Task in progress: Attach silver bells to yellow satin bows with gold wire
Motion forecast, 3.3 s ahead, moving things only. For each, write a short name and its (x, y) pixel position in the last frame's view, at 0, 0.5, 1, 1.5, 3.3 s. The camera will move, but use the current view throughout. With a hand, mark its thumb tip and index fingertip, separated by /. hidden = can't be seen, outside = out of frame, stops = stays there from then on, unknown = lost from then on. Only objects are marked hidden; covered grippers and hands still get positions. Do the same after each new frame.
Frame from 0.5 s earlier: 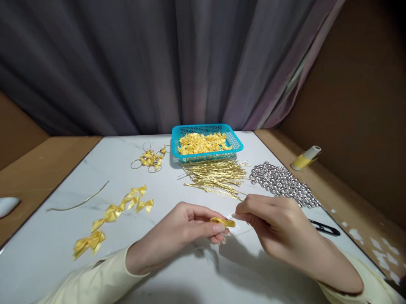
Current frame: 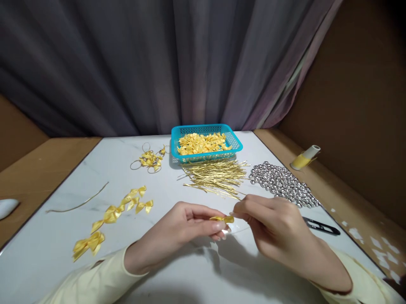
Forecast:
yellow satin bow: (223, 220) (223, 220) (221, 225) (220, 227) (210, 201)
small silver bell: hidden (215, 225) (211, 230) (210, 232) (210, 226)
left hand: (224, 223)/(231, 222) (220, 210)/(224, 219) (218, 217)/(218, 228) (214, 218)/(215, 229) (207, 198)/(210, 205)
right hand: (253, 216)/(240, 227) (253, 211)/(240, 222) (247, 212)/(237, 226) (237, 209)/(236, 225) unknown

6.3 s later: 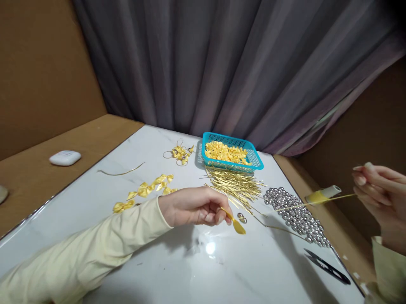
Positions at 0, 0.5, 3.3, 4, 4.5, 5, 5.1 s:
yellow satin bow: (234, 222) (235, 189) (258, 213) (254, 213) (256, 219) (252, 216) (252, 215)
needle with yellow thread: (355, 193) (293, 197) hidden hidden hidden (255, 225) (255, 225)
left hand: (230, 212)/(232, 220) (226, 190)/(220, 188) (259, 208)/(261, 223) (261, 220)/(259, 225) (261, 226)/(258, 230) (261, 225)/(256, 228) (261, 225)/(257, 226)
right hand: (360, 170)/(354, 173) (291, 192)/(293, 200) unknown

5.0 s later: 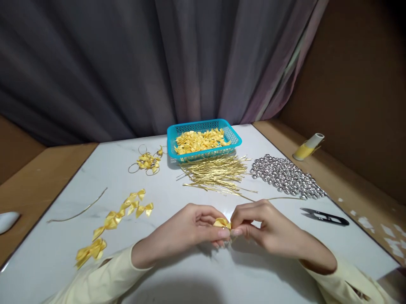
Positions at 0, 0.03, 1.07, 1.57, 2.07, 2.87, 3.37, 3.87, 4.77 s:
yellow satin bow: (222, 223) (222, 222) (221, 221) (218, 220) (218, 222) (213, 209) (214, 209) (215, 211) (218, 215)
needle with yellow thread: (230, 230) (230, 230) (337, 169) (317, 197) (288, 236) (223, 205) (223, 204) (230, 202) (227, 213)
left hand: (231, 234)/(232, 233) (231, 234)/(232, 232) (223, 224)/(224, 233) (221, 223)/(223, 233) (219, 223)/(218, 239) (214, 209)/(214, 221) (215, 209)/(216, 218) (215, 212)/(217, 222) (217, 216)/(217, 230)
right hand: (234, 229)/(237, 241) (235, 229)/(237, 241) (349, 162)/(345, 167) unknown

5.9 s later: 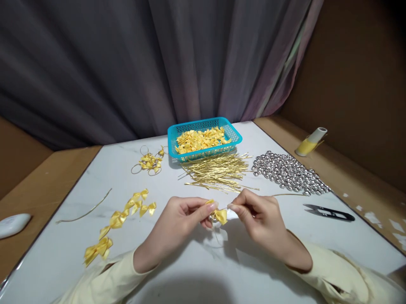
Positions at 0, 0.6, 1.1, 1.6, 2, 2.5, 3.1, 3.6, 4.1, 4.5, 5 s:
yellow satin bow: (219, 214) (219, 219) (207, 193) (214, 197) (214, 195) (217, 199) (215, 195) (204, 182) (211, 185) (213, 188) (214, 190)
small silver bell: (213, 218) (213, 212) (213, 208) (218, 208) (218, 208) (219, 208) (219, 209) (218, 208) (218, 207) (219, 209) (219, 210)
needle with yellow thread: (225, 209) (225, 212) (233, 195) (227, 197) (227, 192) (226, 195) (231, 188) (237, 183) (224, 195) (220, 202) (228, 191)
left hand: (217, 206)/(218, 223) (215, 209)/(216, 227) (202, 190)/(207, 199) (209, 195)/(213, 205) (212, 197)/(217, 201) (215, 202)/(219, 202) (210, 198)/(217, 207) (198, 189)/(206, 180) (207, 190)/(216, 189) stops
right hand: (235, 204)/(238, 217) (233, 208)/(238, 221) (241, 193)/(248, 204) (232, 195)/(240, 205) (230, 191)/(234, 201) (229, 194)/(234, 203) (234, 187)/(239, 197) (242, 183)/(246, 193) (226, 197)/(228, 203) (223, 203)/(221, 210) (236, 191)/(236, 196)

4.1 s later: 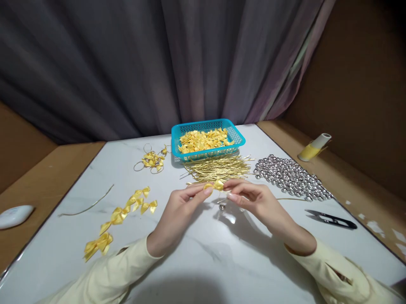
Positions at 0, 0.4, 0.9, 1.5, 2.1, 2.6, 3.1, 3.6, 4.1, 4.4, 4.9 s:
yellow satin bow: (215, 185) (217, 188) (218, 190) (222, 197) (223, 203) (223, 204) (224, 205) (225, 209) (227, 214) stops
needle with yellow thread: (227, 196) (224, 202) (232, 192) (233, 195) (233, 196) (234, 196) (233, 197) (233, 200) (234, 203) stops
left hand: (211, 190)/(219, 189) (213, 193)/(219, 191) (214, 192)/(221, 192) (218, 203)/(226, 202) (221, 201)/(223, 213) (221, 201)/(223, 211) (221, 203)/(225, 213) (222, 206)/(226, 217) (223, 207)/(226, 222) (223, 208)/(227, 221) (224, 209)/(229, 222)
right hand: (230, 197)/(231, 204) (227, 204)/(224, 210) (240, 192)/(240, 197) (242, 195)/(242, 204) (242, 195)/(242, 205) (241, 195)/(243, 205) (238, 195)/(241, 205) (237, 196)/(241, 206) (236, 199)/(243, 209) stops

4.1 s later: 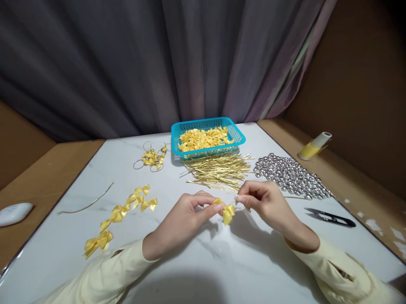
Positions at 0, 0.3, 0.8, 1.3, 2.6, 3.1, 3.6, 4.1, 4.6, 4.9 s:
yellow satin bow: (226, 211) (227, 212) (226, 213) (226, 215) (221, 215) (220, 213) (220, 214) (221, 214) (220, 220) (221, 221)
needle with yellow thread: (233, 201) (233, 201) (234, 202) (234, 203) (229, 207) (228, 205) (224, 207) (224, 206) (224, 213) (224, 213)
left hand: (223, 204)/(225, 220) (223, 206)/(227, 219) (224, 207)/(229, 219) (225, 210)/(228, 221) (222, 208)/(222, 221) (219, 205)/(219, 218) (222, 205)/(221, 219) (221, 206)/(216, 220) (221, 212)/(214, 232) (220, 214)/(216, 233)
right hand: (236, 197)/(243, 206) (236, 197)/(243, 207) (237, 196)/(245, 207) (236, 198)/(244, 209) (234, 201)/(238, 214) (237, 201)/(241, 214) (231, 207)/(234, 220) (225, 205)/(231, 214) (224, 211)/(231, 219) (224, 211)/(231, 219)

